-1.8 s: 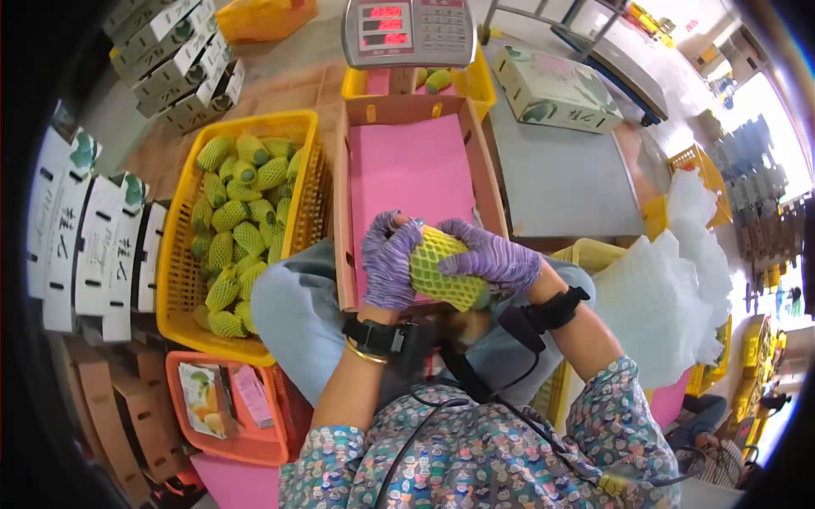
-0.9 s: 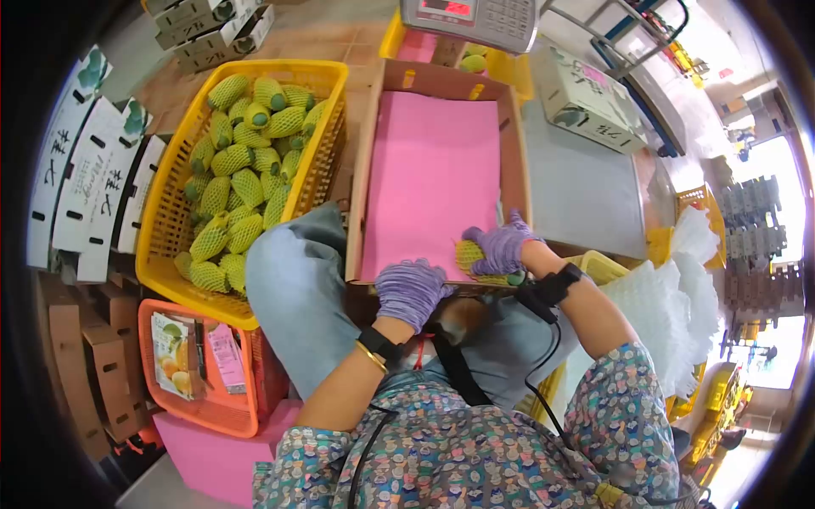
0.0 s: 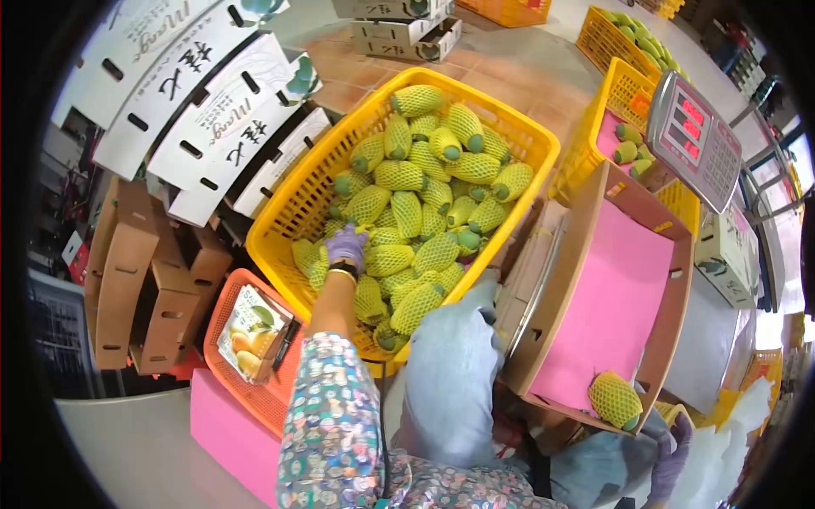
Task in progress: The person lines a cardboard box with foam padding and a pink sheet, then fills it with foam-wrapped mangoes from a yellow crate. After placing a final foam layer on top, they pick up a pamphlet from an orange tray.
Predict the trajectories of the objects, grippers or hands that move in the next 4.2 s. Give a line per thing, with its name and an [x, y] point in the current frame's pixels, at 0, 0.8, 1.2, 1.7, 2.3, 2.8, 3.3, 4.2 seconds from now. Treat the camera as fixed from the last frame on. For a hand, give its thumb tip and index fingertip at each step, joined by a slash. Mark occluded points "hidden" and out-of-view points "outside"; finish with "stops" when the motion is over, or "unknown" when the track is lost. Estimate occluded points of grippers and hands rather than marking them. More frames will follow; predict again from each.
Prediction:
mango in yellow foam net: hidden [656, 380] [629, 386] [578, 384] [591, 390] stops
mango in yellow foam net: hidden hidden hidden hidden hidden [348, 268] [550, 412] [558, 436]
left hand: [358, 260]/[360, 229] [671, 357]/[665, 354] [635, 371]/[630, 353] [571, 408]/[566, 386] [323, 265]/[321, 264] [339, 289]/[336, 255] [526, 381]/[536, 375] [569, 414]/[563, 393]
right hand: [665, 434]/[682, 414] [639, 422]/[688, 375] [618, 421]/[649, 370] [574, 403]/[582, 368] [652, 403]/[667, 376] [611, 390]/[628, 360] [559, 446]/[582, 378] [555, 466]/[582, 412]

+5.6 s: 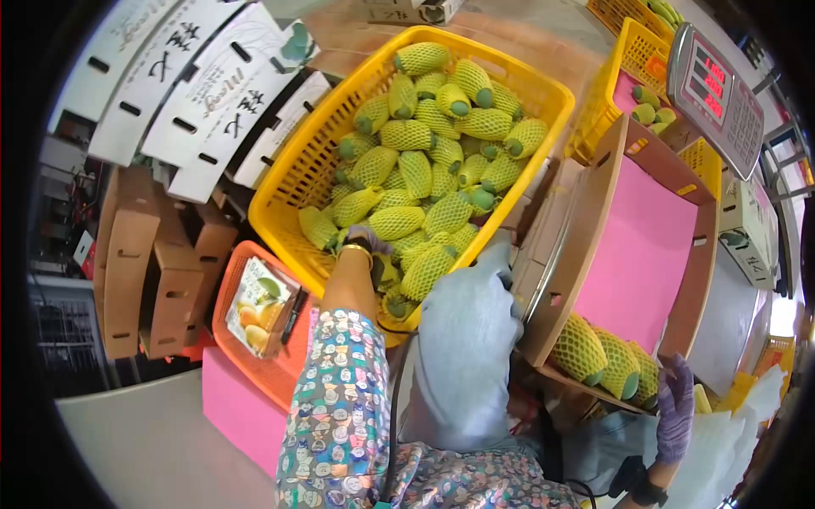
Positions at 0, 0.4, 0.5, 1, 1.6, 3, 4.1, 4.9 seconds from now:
mango in yellow foam net: hidden [361, 247] [360, 217] [505, 387] [519, 394] [657, 334] stops
left hand: [388, 254]/[369, 237] [368, 248]/[365, 239] [378, 243]/[363, 207] [576, 435]/[576, 390] [567, 408]/[569, 390] [564, 385]/[596, 331] [394, 241]/[371, 205] [638, 376]/[643, 322]
right hand: [662, 386]/[678, 357] [647, 369]/[664, 338] [561, 376]/[586, 322] [546, 424]/[574, 400] [597, 399]/[567, 381] [611, 338]/[625, 301] [682, 384]/[694, 361] [639, 379]/[666, 308]

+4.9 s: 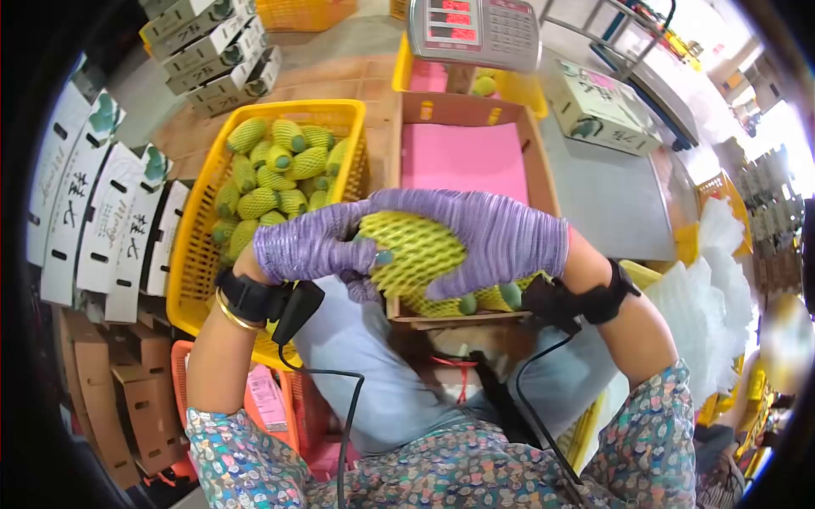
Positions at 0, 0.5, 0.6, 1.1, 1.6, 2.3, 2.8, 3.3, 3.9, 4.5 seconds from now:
mango in yellow foam net: [410, 253] [468, 247] [468, 248] [467, 246] [489, 247] stops
mango in yellow foam net: hidden hidden hidden [313, 236] [298, 178] [428, 250] [439, 251] stops
mango in yellow foam net: hidden hidden hidden hidden hidden hidden [307, 270] [256, 235] [436, 185] [476, 208]
left hand: [389, 259]/[407, 225] [277, 224]/[269, 210] [278, 254]/[267, 237] [321, 248]/[303, 223] [256, 166]/[273, 131] [324, 301]/[319, 271] [313, 301]/[305, 270] [260, 216]/[262, 183] [463, 215]/[439, 174] [471, 251]/[446, 157]
right hand: [435, 269]/[386, 200] [477, 258]/[463, 224] [474, 260]/[462, 227] [470, 259]/[462, 223] [329, 179]/[328, 159] [422, 268]/[418, 230] [438, 248]/[440, 208] [328, 273]/[333, 194] [436, 256]/[482, 197] [497, 230]/[475, 175]

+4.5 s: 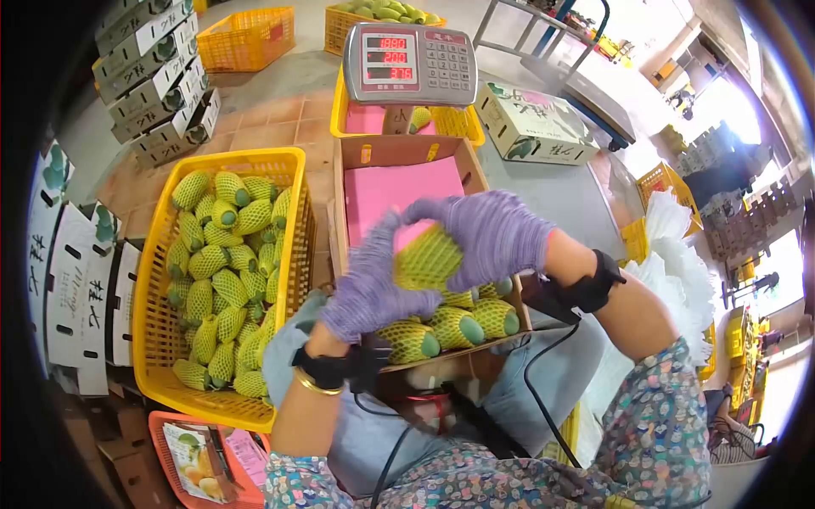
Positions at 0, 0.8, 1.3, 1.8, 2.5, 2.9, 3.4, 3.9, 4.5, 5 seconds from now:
mango in yellow foam net: [429, 260] [453, 246] [450, 243] [464, 241] stops
mango in yellow foam net: hidden hidden [224, 281] [234, 244] [412, 210] [425, 236] [423, 252] [421, 252] [439, 252] [439, 252]
mango in yellow foam net: [283, 209] [283, 209] [283, 209] [283, 209] [283, 209] [283, 209] [288, 200] [265, 198] [344, 202] [383, 256]
left hand: [429, 301]/[393, 211] [237, 322]/[213, 299] [234, 278]/[209, 291] [218, 235]/[211, 227] [374, 146]/[381, 154] [244, 179]/[246, 184] [284, 225]/[281, 192] [263, 200]/[258, 180] [295, 204]/[312, 166] [215, 237]/[199, 214]
right hand: [453, 278]/[425, 227] [460, 253]/[456, 220] [457, 252]/[458, 217] [365, 244]/[358, 196] [411, 230]/[404, 161] [431, 253]/[416, 215] [413, 271]/[412, 238] [416, 267]/[413, 234] [361, 205]/[344, 165] [392, 271]/[374, 241]

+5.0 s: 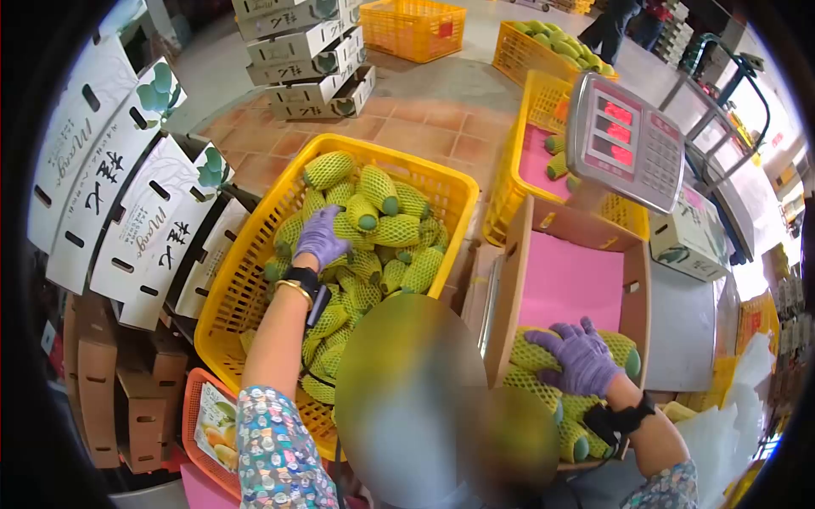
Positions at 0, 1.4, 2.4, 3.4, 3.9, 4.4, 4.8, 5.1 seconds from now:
mango in yellow foam net: hidden [598, 335] [604, 312] [622, 313] stops
mango in yellow foam net: [396, 230] [396, 230] [396, 230] [402, 225] [533, 246] [590, 297] [575, 313] [574, 311]
mango in yellow foam net: [362, 213] [362, 213] [362, 213] [362, 213] [368, 215] [374, 218] [378, 219] [383, 227]
left hand: [349, 243]/[336, 208] [592, 280]/[594, 274] [520, 302]/[525, 267] [407, 233]/[400, 207] [512, 205]/[497, 195] [474, 212]/[464, 209] [386, 222]/[354, 211] [390, 214]/[356, 203]
right hand: [544, 373]/[537, 334] [632, 365]/[617, 297] [610, 326]/[606, 297] [685, 339]/[697, 299] [564, 301]/[588, 223] [595, 323]/[593, 279] [572, 339]/[573, 305] [570, 339]/[571, 303]

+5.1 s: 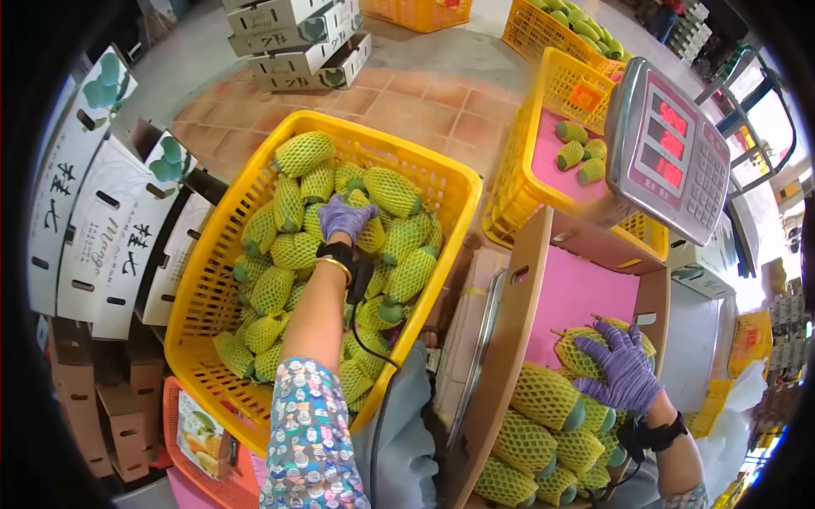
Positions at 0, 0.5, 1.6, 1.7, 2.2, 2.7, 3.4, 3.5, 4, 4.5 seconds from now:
mango in yellow foam net: [583, 351] hidden [608, 356] stops
mango in yellow foam net: [364, 224] [455, 272] [544, 350] [544, 350] [556, 350] stops
mango in yellow foam net: [392, 191] hidden [380, 183] [375, 184] [482, 243] [682, 370] [625, 302] stops
left hand: [373, 210]/[333, 194] [431, 206]/[431, 201] [408, 203]/[421, 191] [402, 202]/[413, 187] [455, 202]/[440, 170] [647, 343]/[644, 334] [271, 197]/[324, 182] [222, 194]/[274, 181] [281, 300]/[252, 276] [275, 307]/[243, 281]
right hand: [575, 386]/[581, 341] [539, 436]/[568, 379] [532, 375]/[539, 322] [532, 375]/[539, 324] [587, 353]/[612, 298] [666, 399]/[708, 363] [627, 310]/[632, 274] [629, 313]/[630, 276] [653, 332]/[666, 286] [680, 408]/[699, 372]

